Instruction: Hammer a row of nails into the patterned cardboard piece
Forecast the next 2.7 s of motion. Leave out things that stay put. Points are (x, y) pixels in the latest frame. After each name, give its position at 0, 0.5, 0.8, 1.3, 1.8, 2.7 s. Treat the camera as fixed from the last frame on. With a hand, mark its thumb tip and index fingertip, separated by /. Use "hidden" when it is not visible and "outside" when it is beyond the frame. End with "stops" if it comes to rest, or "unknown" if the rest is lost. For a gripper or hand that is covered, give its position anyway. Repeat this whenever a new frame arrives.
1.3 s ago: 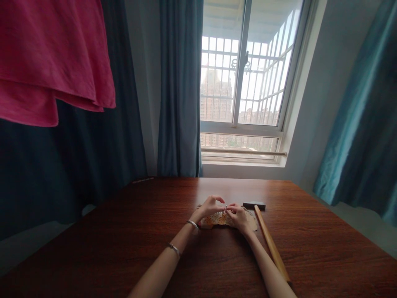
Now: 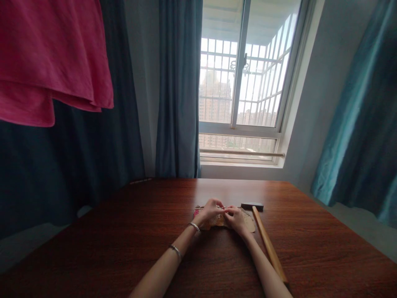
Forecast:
wooden-handled hammer: (263, 231) (263, 231) (261, 228) (263, 224) (242, 223) (242, 223)
right hand: (225, 212)/(222, 213) (233, 213)/(230, 206) (261, 230)/(266, 227) (261, 223)/(260, 228) (243, 223)/(244, 233) (243, 221)/(244, 231)

